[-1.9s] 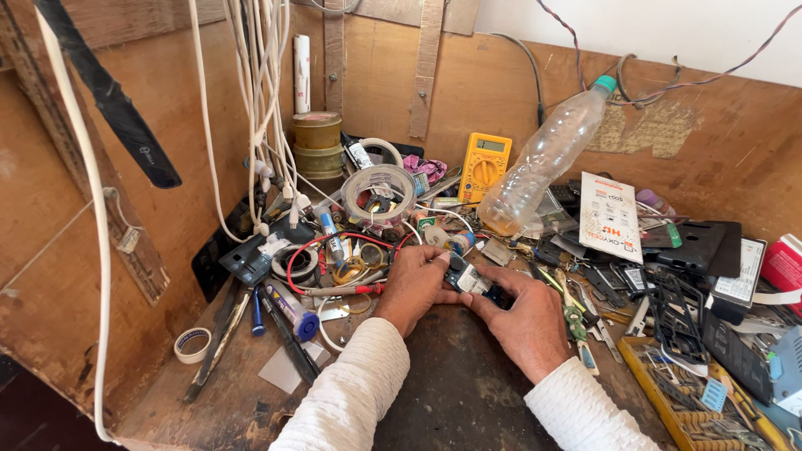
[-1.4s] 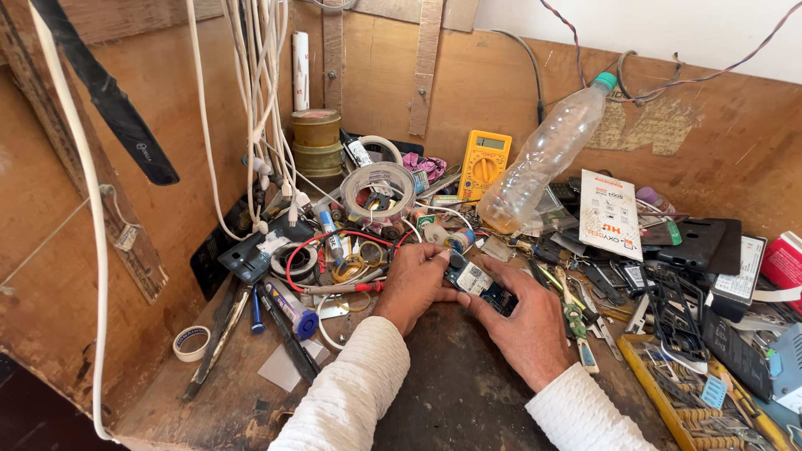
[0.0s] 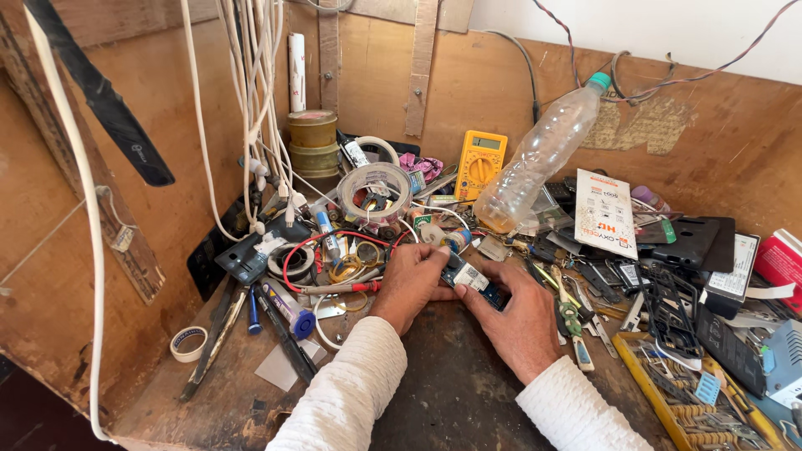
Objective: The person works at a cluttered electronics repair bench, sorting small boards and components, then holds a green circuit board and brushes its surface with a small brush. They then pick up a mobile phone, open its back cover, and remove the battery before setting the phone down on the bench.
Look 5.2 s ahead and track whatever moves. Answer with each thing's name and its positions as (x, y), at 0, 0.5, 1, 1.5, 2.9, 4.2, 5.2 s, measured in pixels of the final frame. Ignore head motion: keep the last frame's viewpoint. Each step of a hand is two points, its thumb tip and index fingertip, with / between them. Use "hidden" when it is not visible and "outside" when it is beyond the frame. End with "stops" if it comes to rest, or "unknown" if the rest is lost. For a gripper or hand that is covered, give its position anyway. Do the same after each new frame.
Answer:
small phone circuit board with white label: (474, 281) (473, 287) (475, 282) (489, 286) (496, 286) (566, 350) (574, 388)
left hand: (447, 249)/(455, 262) (463, 281)/(455, 263) (467, 283)/(456, 262) (474, 281)/(465, 264) (486, 284)/(480, 265) (552, 350)/(545, 331) (551, 323)/(540, 333)
right hand: (461, 290)/(482, 267) (468, 325)/(485, 280) (476, 330)/(482, 294) (499, 305)/(508, 281) (510, 304)/(506, 272) (703, 377)/(704, 362) (575, 425)/(592, 372)

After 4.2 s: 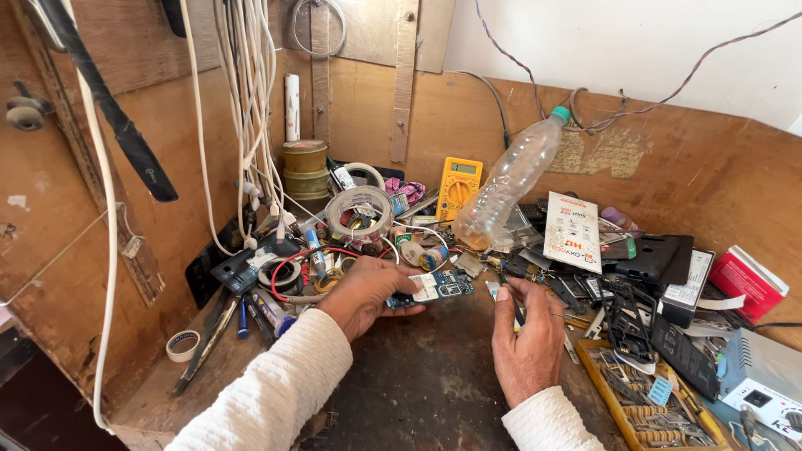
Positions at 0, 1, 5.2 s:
small phone circuit board with white label: (432, 288) (430, 309) (541, 297)
phone front housing with white keypad: (629, 326) (629, 326) (565, 239)
left hand: (419, 286)/(421, 277) (417, 266)/(419, 279) (543, 257)/(537, 250)
right hand: (500, 292)/(510, 286) (423, 328)/(440, 297) (525, 304)/(542, 286)

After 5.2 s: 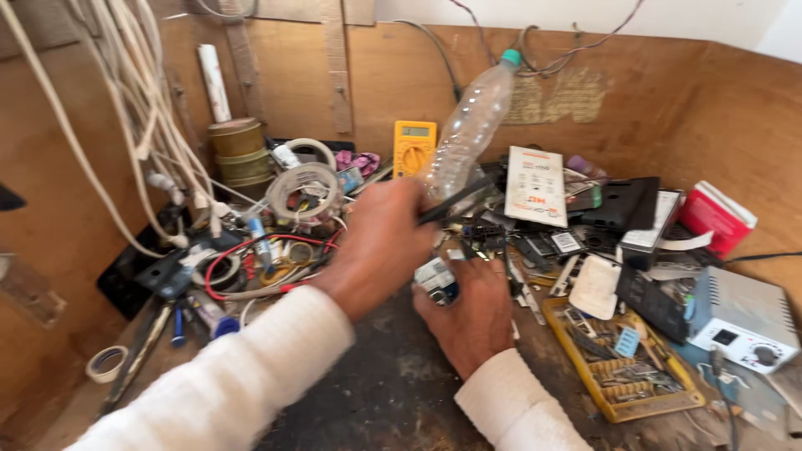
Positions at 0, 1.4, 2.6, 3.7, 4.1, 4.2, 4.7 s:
small phone circuit board with white label: (436, 279) (380, 286) (377, 272) (356, 272) (309, 275) (293, 273) (248, 237)
phone front housing with white keypad: (454, 202) (314, 264) (328, 260) (324, 262) (289, 274) (277, 272) (260, 257)
left hand: (427, 228)/(422, 221) (324, 283)/(327, 265) (339, 282)/(335, 246) (303, 241)/(325, 240) (267, 262)/(269, 228) (257, 260)/(260, 227) (240, 234)/(255, 220)
right hand: (415, 291)/(438, 265) (366, 300)/(400, 288) (361, 286)/(394, 275) (339, 288)/(372, 274) (292, 293)/(328, 275) (275, 289)/(312, 273) (232, 250)/(272, 243)

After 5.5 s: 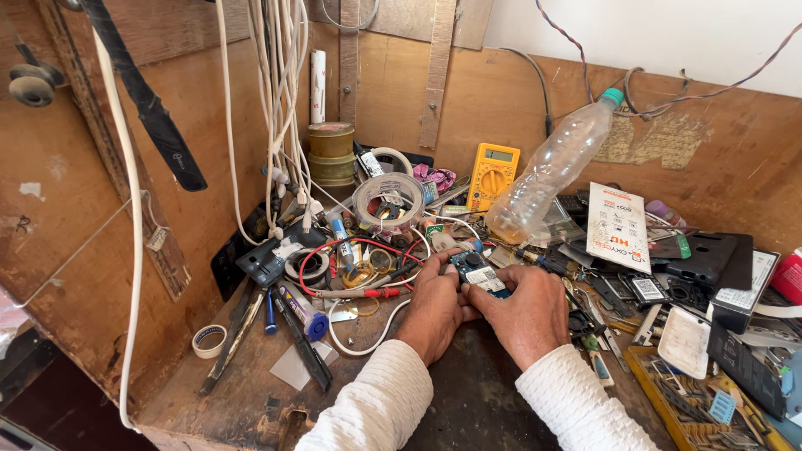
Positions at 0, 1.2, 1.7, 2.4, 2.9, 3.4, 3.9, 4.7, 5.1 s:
small phone circuit board with white label: (480, 276) (498, 295) (501, 305) (501, 316) (497, 313) (483, 311) (480, 313) (472, 306) (471, 314)
black phone rear housing frame: hidden hidden hidden hidden hidden (553, 325) (550, 310) (568, 305) (541, 293)
left hand: (453, 268)/(463, 250) (464, 270)/(466, 257) (503, 294)/(481, 265) (501, 305)/(482, 265) (498, 306)/(475, 266) (484, 303)/(465, 262) (480, 305)/(466, 263) (471, 299)/(460, 256) (470, 307)/(458, 262)
right hand: (471, 291)/(498, 283) (535, 297)/(531, 306) (531, 325)/(530, 321) (528, 336)/(525, 330) (520, 335)/(527, 335) (573, 311)/(575, 317) (545, 335)/(570, 319) (557, 303)/(622, 246) (525, 296)/(565, 267)

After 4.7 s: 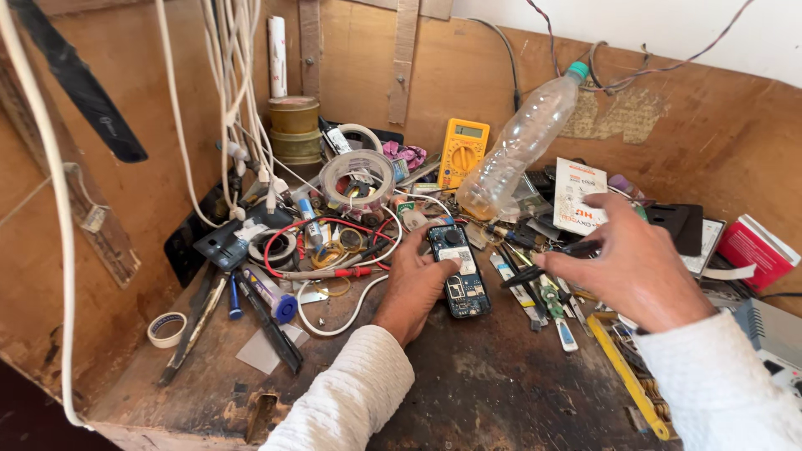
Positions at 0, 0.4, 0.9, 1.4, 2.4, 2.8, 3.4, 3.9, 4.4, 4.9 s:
black phone rear housing frame: (551, 263) (526, 254) (524, 250) (492, 252) (467, 256) (465, 260) (486, 290) (488, 287) (484, 280) (493, 288)
left hand: (458, 263)/(446, 222) (457, 271)/(443, 228) (457, 266)/(447, 228) (432, 224)/(461, 229) (430, 222)/(451, 223) (440, 226)/(447, 226) (476, 248)/(477, 245) (473, 239)/(475, 248) (471, 233)/(470, 241) (478, 238)/(481, 245)
right hand: (542, 261)/(601, 205) (511, 256)/(548, 228) (502, 271)/(534, 262) (481, 276)/(512, 274) (451, 280)/(488, 269) (457, 280)/(486, 259) (492, 239)/(491, 248) (489, 241)/(488, 245) (485, 236)/(488, 241) (499, 252)/(502, 258)

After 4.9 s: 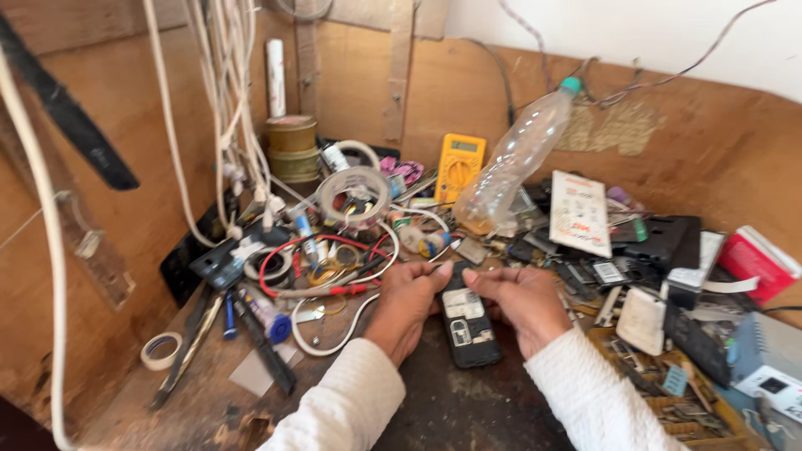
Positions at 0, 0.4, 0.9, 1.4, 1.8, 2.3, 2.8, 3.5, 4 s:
black phone rear housing frame: (466, 314) (471, 309) (478, 308) (506, 256) (508, 258) (515, 342) (502, 330) (491, 307) (498, 318)
left hand: (450, 262)/(454, 269) (442, 265)/(448, 266) (455, 265)/(458, 266) (496, 284)/(495, 271) (499, 280)/(494, 263) (481, 334)/(490, 315) (477, 322)/(487, 304) (470, 315)/(467, 280) (480, 338)/(474, 295)
right hand: (472, 276)/(477, 283) (499, 324)/(496, 330) (500, 329)/(502, 328) (508, 289)/(509, 290) (506, 280)/(507, 285) (554, 337)/(545, 318) (524, 317)/(523, 310) (502, 326)/(518, 284) (510, 340)/(536, 296)

